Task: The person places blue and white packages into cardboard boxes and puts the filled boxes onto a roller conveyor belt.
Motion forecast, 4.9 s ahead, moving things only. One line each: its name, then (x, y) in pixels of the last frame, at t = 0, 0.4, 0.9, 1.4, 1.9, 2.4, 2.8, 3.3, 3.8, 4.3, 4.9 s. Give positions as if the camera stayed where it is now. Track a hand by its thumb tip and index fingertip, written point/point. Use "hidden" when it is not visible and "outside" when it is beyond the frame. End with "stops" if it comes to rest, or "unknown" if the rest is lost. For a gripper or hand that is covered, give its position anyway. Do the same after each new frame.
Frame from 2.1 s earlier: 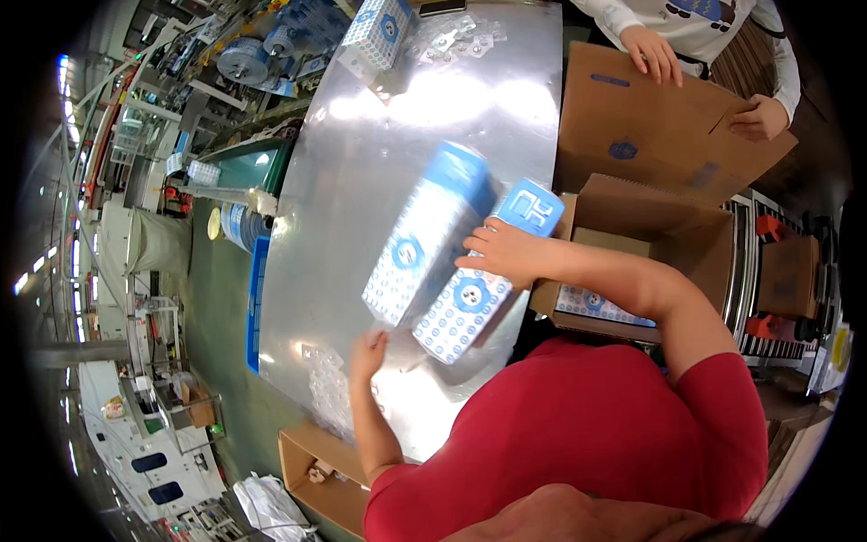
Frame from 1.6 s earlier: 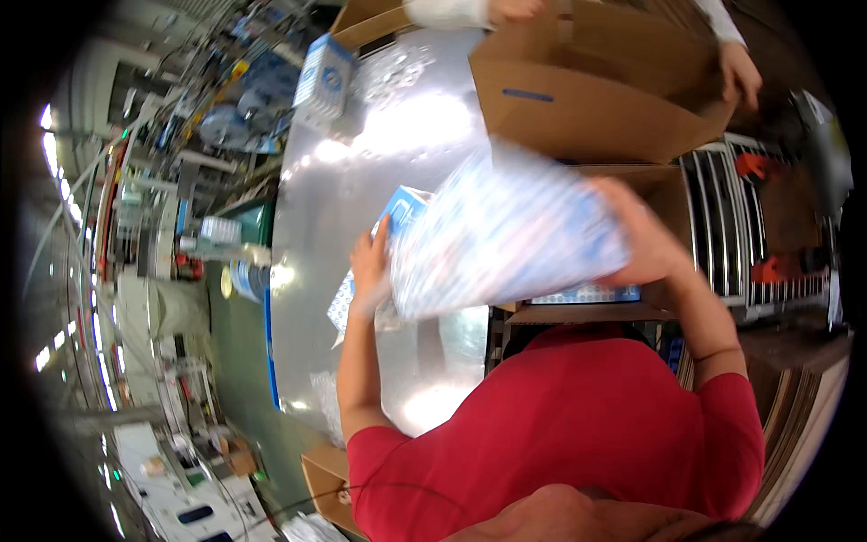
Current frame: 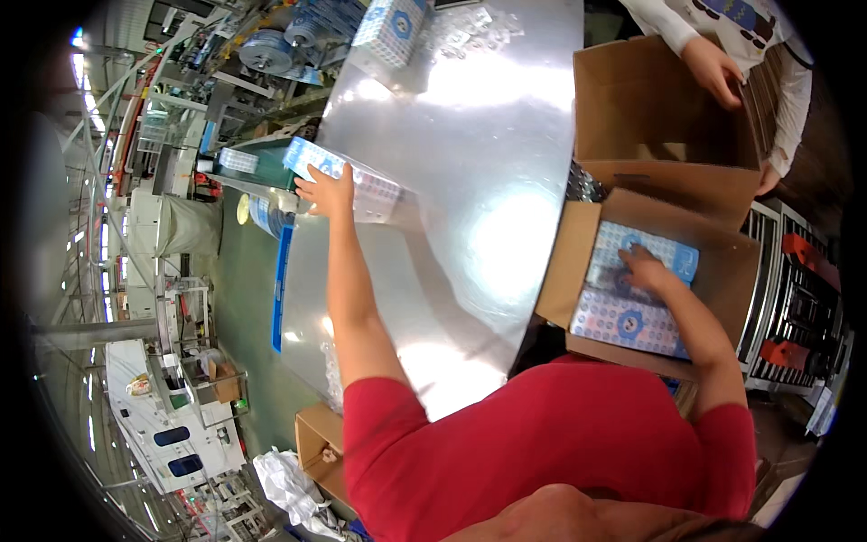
brown cardboard box: (650, 285) (650, 285) (650, 285) (650, 285) (650, 285) (650, 285) (650, 285) (647, 291) (685, 299) (714, 303) (728, 306)
blue and white package: (341, 180) (441, 185) (482, 267) (499, 261) (541, 319) (770, 354) (669, 255) (668, 252) (668, 252) hidden hidden
blue and white package: (238, 161) (238, 161) (293, 171) (396, 218) (460, 249) (697, 272) (646, 306) (637, 285) (637, 285) (637, 285) hidden
left hand: (354, 172)/(315, 170) (446, 250)/(426, 199) (346, 176)/(337, 152) (402, 290)/(408, 290) (461, 242)/(454, 187) (636, 275)/(668, 228) (629, 298)/(637, 271) (581, 257)/(569, 230) (585, 276)/(593, 265) (694, 265)/(699, 258) (646, 271)/(640, 242)
right hand: (626, 283)/(621, 254) (559, 257)/(530, 227) (510, 284)/(472, 242) (530, 272)/(483, 241) (577, 321)/(556, 289) (770, 375)/(768, 340) (699, 301)/(709, 261) (726, 296)/(757, 269) (684, 355)/(712, 305) (703, 323)/(746, 301) (729, 298)/(747, 299)

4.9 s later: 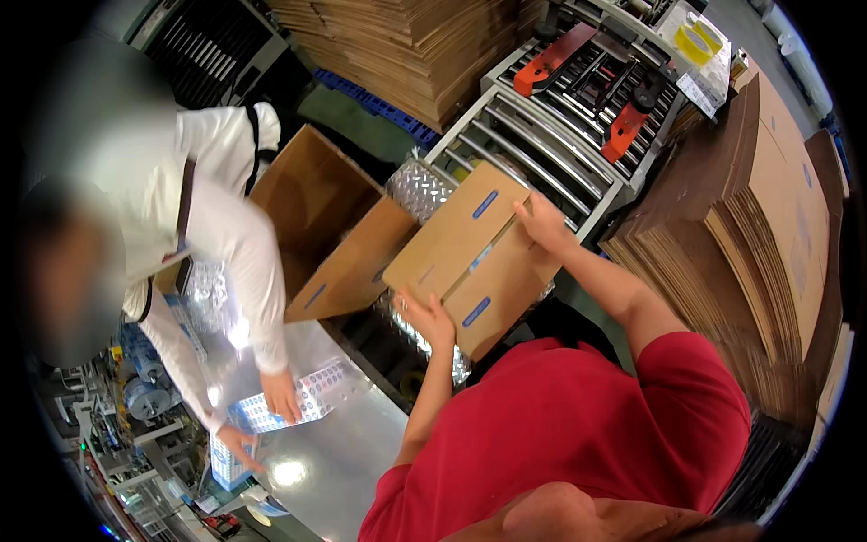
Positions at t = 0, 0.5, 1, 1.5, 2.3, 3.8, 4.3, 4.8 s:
brown cardboard box: (477, 257) (566, 96) (623, 41) (639, 82) (639, 82) hidden hidden hidden
brown cardboard box: (788, 217) (788, 217) (788, 217) (788, 217) (788, 217) (469, 224) (512, 277) (442, 376)
left hand: (435, 299)/(409, 291) (493, 178)/(465, 186) (523, 95)/(502, 93) (457, 365)/(451, 363) (465, 365)/(460, 358) (449, 369)/(440, 350) (404, 315)/(390, 314) (369, 404)/(359, 401)
right hand: (514, 208)/(529, 181) (538, 140)/(533, 114) (553, 111)/(551, 88) (616, 278)/(611, 267) (704, 168)/(714, 153) (609, 194)/(627, 177) (568, 298)/(570, 276) (503, 410)/(485, 399)

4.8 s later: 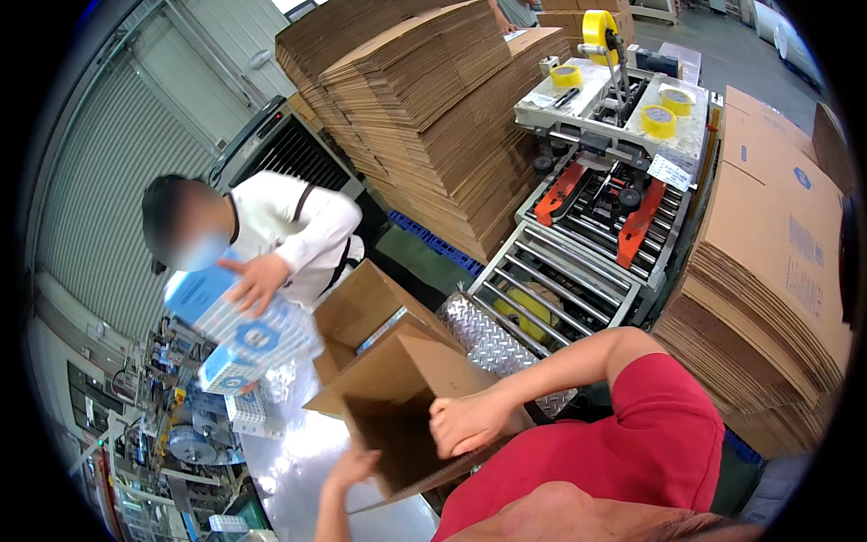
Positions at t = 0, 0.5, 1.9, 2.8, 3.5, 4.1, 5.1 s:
brown cardboard box: (413, 413) (417, 411) (475, 382) (463, 384) (423, 391) stops
blue and white package: hidden hidden (221, 504) (226, 497) (273, 502) (287, 499) (287, 492)
left hand: (379, 455)/(374, 456) (383, 459)/(343, 430) (436, 421)/(406, 407) (289, 482)/(277, 482) (376, 481)/(360, 467) (373, 477)/(346, 466) (277, 485)/(265, 482)
right hand: (463, 457)/(453, 448) (377, 367)/(370, 350) (546, 326)/(529, 297) (509, 351)/(492, 336) (385, 429)/(353, 430) (386, 457)/(349, 468) (385, 460)/(347, 467)

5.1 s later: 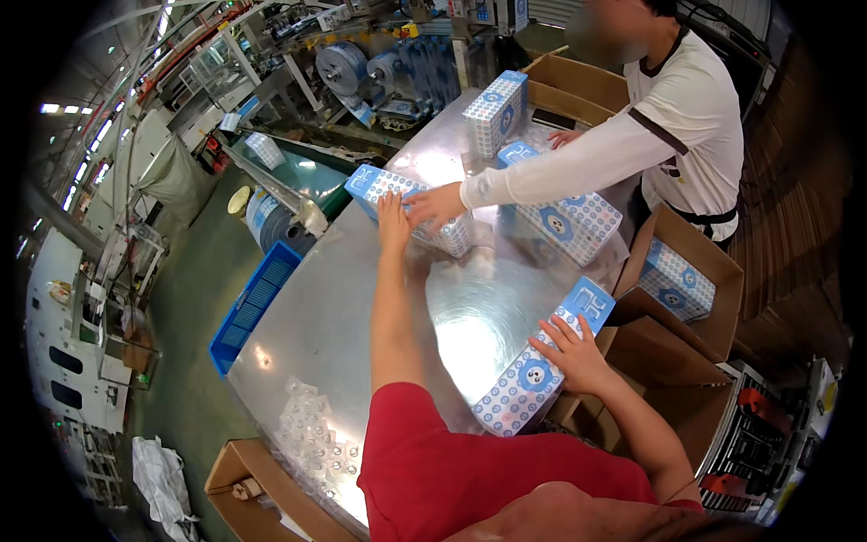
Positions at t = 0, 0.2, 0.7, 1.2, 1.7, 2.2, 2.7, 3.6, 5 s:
blue and white package: (545, 358) (550, 361) (549, 377) (557, 369) (560, 369) (644, 426) (732, 481) (612, 415) hidden
blue and white package: (264, 150) (264, 150) (264, 150) (264, 150) (487, 258) (555, 332) (699, 408) (594, 440) (594, 440)
blue and white package: hidden hidden hidden hidden (275, 139) (275, 139) (275, 139) (423, 224) (556, 367)
blue and white package: hidden hidden hidden hidden hidden hidden hidden (343, 137) (412, 211)
left hand: (417, 211)/(411, 193) (424, 294)/(412, 276) (441, 324)/(426, 307) (448, 271)/(432, 250) (498, 277)/(494, 271) (524, 325)/(534, 278) (609, 411)/(646, 378) (506, 290)/(499, 261) (439, 257)/(426, 262)
right hand: (563, 377)/(540, 340) (563, 379)/(542, 339) (557, 378)/(538, 335) (559, 381)/(538, 339) (564, 371)/(539, 337) (604, 397)/(599, 368) (715, 487)/(714, 467) (596, 437)/(594, 404) (564, 385)/(553, 337)

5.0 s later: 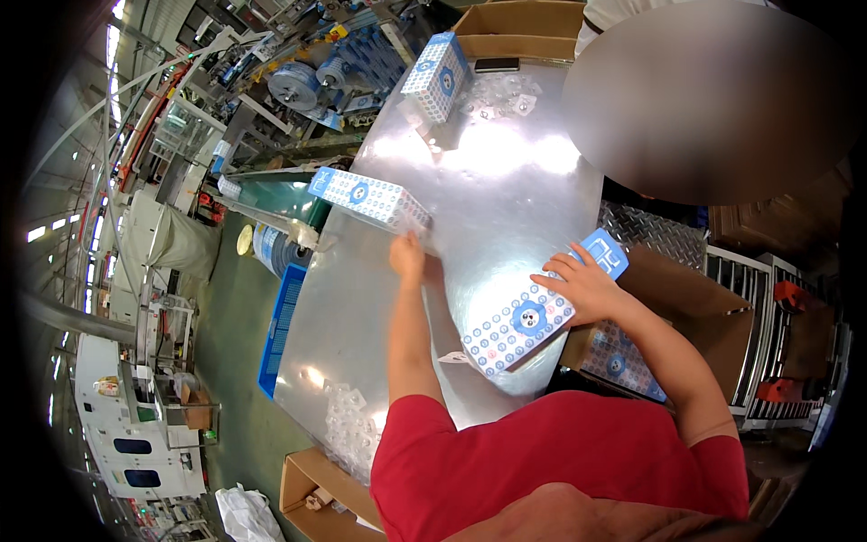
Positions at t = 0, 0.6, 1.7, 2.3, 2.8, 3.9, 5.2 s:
blue and white package: (545, 305) (530, 327) (676, 329) (640, 380) stops
blue and white package: (370, 201) (483, 289) (593, 376) (646, 313) stops
small clear plastic hook: hidden hidden hidden hidden (371, 434) (446, 383) (546, 323)
left hand: (419, 232)/(411, 240) (391, 343)/(383, 335) (639, 355)/(633, 344) (512, 418)/(501, 402) (390, 428)/(368, 430) (462, 383)/(451, 381) (554, 342)/(554, 327)
right hand: (567, 322)/(538, 276) (551, 337)/(515, 307) (703, 388)/(724, 344) (633, 343)/(619, 310) (625, 344)/(618, 325) (666, 350)/(661, 330) (655, 377)/(649, 354)

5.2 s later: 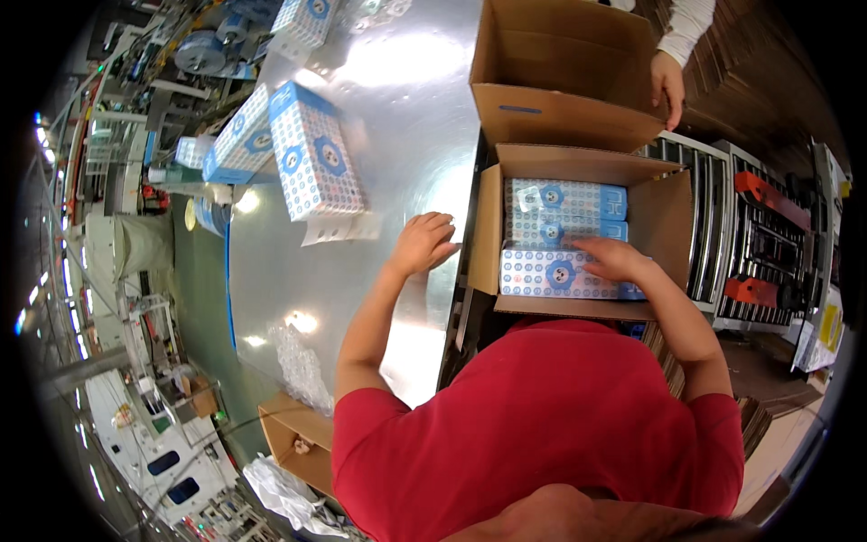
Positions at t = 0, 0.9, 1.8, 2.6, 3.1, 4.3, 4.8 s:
blue and white package: (314, 152) (314, 152) (354, 165) (422, 241) (473, 245) (581, 181) (581, 184)
blue and white package: (195, 152) (195, 152) (195, 152) (286, 168) (347, 216) (581, 240) (576, 228)
small clear plastic hook: (442, 224) (534, 194) hidden hidden hidden hidden hidden
left hand: (454, 242)/(453, 227) (538, 219)/(542, 213) (359, 230)/(337, 186) (305, 214)/(279, 180) (349, 212)/(334, 158) (567, 238)/(579, 212) (508, 180)/(501, 158)
right hand: (587, 269)/(577, 243) (591, 267)/(582, 247) (462, 238)/(423, 217) (419, 247)/(376, 236) (516, 259)/(476, 199) (606, 230)/(596, 177) (683, 216)/(708, 195)

